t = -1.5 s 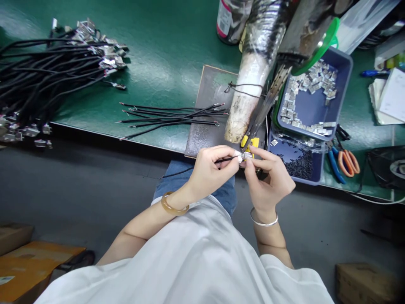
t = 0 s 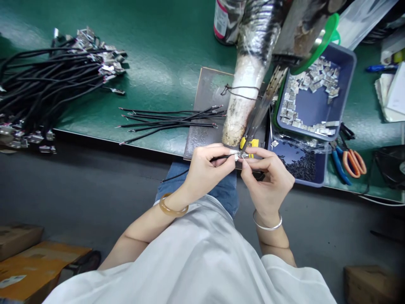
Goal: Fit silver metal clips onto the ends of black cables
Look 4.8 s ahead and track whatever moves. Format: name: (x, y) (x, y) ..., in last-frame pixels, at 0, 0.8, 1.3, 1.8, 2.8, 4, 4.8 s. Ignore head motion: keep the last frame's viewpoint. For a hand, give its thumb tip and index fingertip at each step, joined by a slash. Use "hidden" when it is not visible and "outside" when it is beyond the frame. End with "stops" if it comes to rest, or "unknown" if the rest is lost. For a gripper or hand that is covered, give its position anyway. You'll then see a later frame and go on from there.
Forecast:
black cable: (201, 165) (202, 164) (199, 167) (201, 166) (202, 166) (208, 178) (210, 171)
silver metal clip: (244, 156) (245, 155) (244, 160) (245, 156) (246, 154) (243, 168) (244, 162)
left hand: (236, 156)/(241, 161) (236, 157)/(240, 164) (234, 162)/(239, 168) (236, 157)/(242, 159) (236, 157)/(241, 163) (232, 177)/(231, 182) (237, 169)/(236, 172)
right hand: (243, 163)/(246, 168) (243, 164)/(245, 170) (243, 166)/(246, 171) (243, 160)/(244, 166) (244, 161)/(247, 165) (238, 177)/(239, 180) (291, 160)/(292, 162)

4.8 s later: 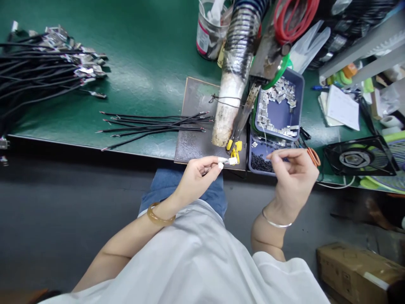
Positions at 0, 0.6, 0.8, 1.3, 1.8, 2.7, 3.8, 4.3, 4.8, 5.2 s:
black cable: (202, 171) (198, 177) (198, 176) (195, 176) (200, 175) (199, 175) (194, 176) (197, 178) (192, 172) (194, 167)
silver metal clip: (232, 160) (233, 162) (234, 163) (232, 163) (231, 169) (235, 161) (232, 164) (231, 166) (229, 161) (231, 156)
left hand: (227, 167)/(226, 170) (224, 170)/(224, 176) (225, 170)/(225, 177) (223, 171)/(225, 178) (225, 171)/(225, 174) (225, 170)/(224, 175) (223, 172)/(224, 178) (225, 171)/(229, 172) (223, 161)/(228, 164) (224, 157)/(229, 159)
right hand: (268, 156)/(269, 158) (237, 164)/(232, 170) (234, 166)/(232, 173) (230, 166)/(230, 174) (261, 155)/(262, 157) (240, 162)/(234, 167) (232, 166)/(231, 175) (237, 168)/(233, 162) (234, 166)/(234, 165) (233, 159)/(234, 159)

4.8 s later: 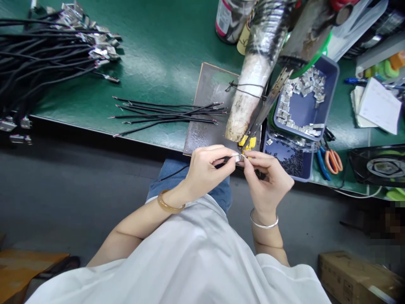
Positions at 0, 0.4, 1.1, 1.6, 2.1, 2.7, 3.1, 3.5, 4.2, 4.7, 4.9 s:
black cable: (201, 165) (204, 161) (187, 172) (215, 188) (272, 179) (217, 157) (209, 169) (211, 166) (223, 166) (220, 165) (212, 170)
silver metal clip: hidden hidden hidden hidden hidden hidden hidden (304, 106) (244, 168) (242, 164) (249, 158)
left hand: (235, 157)/(240, 161) (237, 153)/(242, 156) (224, 202)/(224, 210) (222, 218)/(217, 224) (243, 203)/(251, 208) (221, 160)/(221, 159) (225, 169)/(227, 167) (228, 169)/(226, 167) (246, 167)/(234, 172) (247, 164)/(233, 172) (239, 161)/(237, 162)
right hand: (246, 163)/(247, 163) (246, 155)/(247, 156) (249, 174)/(254, 177) (221, 194)/(226, 200) (249, 186)/(256, 196) (310, 147)/(322, 124) (289, 113)/(287, 115) (304, 104)/(311, 109) (244, 170)/(252, 176) (241, 167)/(241, 174) (250, 164)/(251, 164)

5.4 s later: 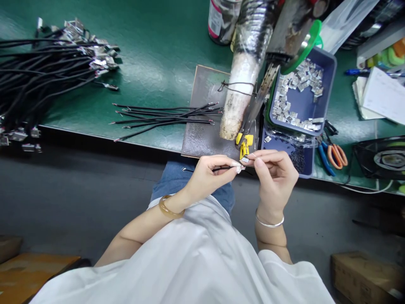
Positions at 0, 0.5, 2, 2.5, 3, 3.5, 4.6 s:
black cable: (214, 170) (211, 165) (212, 153) (209, 153) (210, 154) (210, 155) (203, 171)
silver metal clip: (245, 160) (241, 161) (241, 148) (240, 148) (239, 152) (239, 152) (237, 161)
left hand: (243, 169)/(242, 172) (239, 163)/(236, 165) (234, 152)/(235, 158) (234, 149)/(237, 156) (232, 154)/(230, 164) (231, 153)/(236, 158) (230, 165)/(234, 173)
right hand: (255, 160)/(257, 162) (252, 165)/(252, 167) (241, 158)/(243, 161) (239, 157)/(240, 157) (239, 160)/(241, 163) (239, 160)/(240, 163) (234, 168)/(232, 168)

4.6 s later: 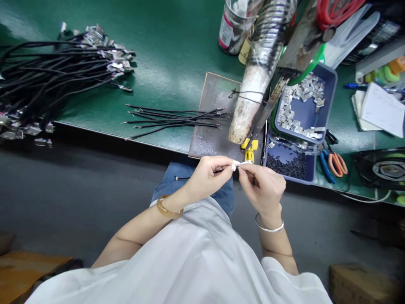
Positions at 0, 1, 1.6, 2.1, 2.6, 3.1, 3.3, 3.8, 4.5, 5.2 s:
black cable: (210, 172) (211, 162) (211, 162) (163, 137) (67, 46) hidden hidden hidden hidden hidden
black cable: (172, 126) (172, 126) (172, 126) (172, 126) (172, 126) (175, 124) (174, 123) (212, 166) (217, 171) (214, 163)
silver metal clip: (244, 164) (248, 152) (245, 154) (188, 135) (115, 43) hidden hidden hidden hidden hidden
silver metal clip: hidden hidden hidden hidden hidden hidden hidden (258, 162) (249, 167) (247, 157)
left hand: (238, 167)/(240, 175) (239, 155)/(244, 157) (237, 157)/(239, 162) (183, 137)/(186, 137) (120, 44)/(119, 45) (199, 126)/(200, 130) (195, 113)/(203, 119) (239, 161)/(240, 165) (249, 172)/(247, 173) (240, 161)/(240, 164)
right hand: (240, 171)/(239, 171) (248, 160)/(250, 160) (246, 163)/(247, 166) unknown

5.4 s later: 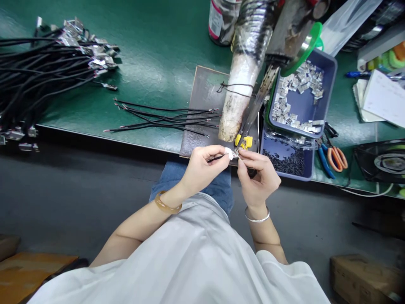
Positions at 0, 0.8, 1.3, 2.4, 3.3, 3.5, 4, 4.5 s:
black cable: (208, 160) (208, 157) (207, 160) (207, 158) (206, 162) (207, 160) (208, 167) (219, 182)
silver metal clip: (237, 153) (238, 150) (239, 154) (239, 154) (237, 151) (239, 150) (239, 162) (254, 187)
left hand: (233, 156)/(233, 161) (232, 152)/(234, 158) (232, 157)/(235, 162) (231, 156)/(233, 161) (229, 155)/(234, 156) (231, 153)/(235, 153) (233, 163)/(234, 164) (248, 194)/(244, 195)
right hand: (240, 162)/(240, 163) (236, 161)/(237, 164) (240, 160)/(240, 162) (239, 162)/(239, 165) (238, 156)/(237, 158) (238, 154)/(238, 157) (253, 164)/(251, 168) (269, 140)/(267, 138)

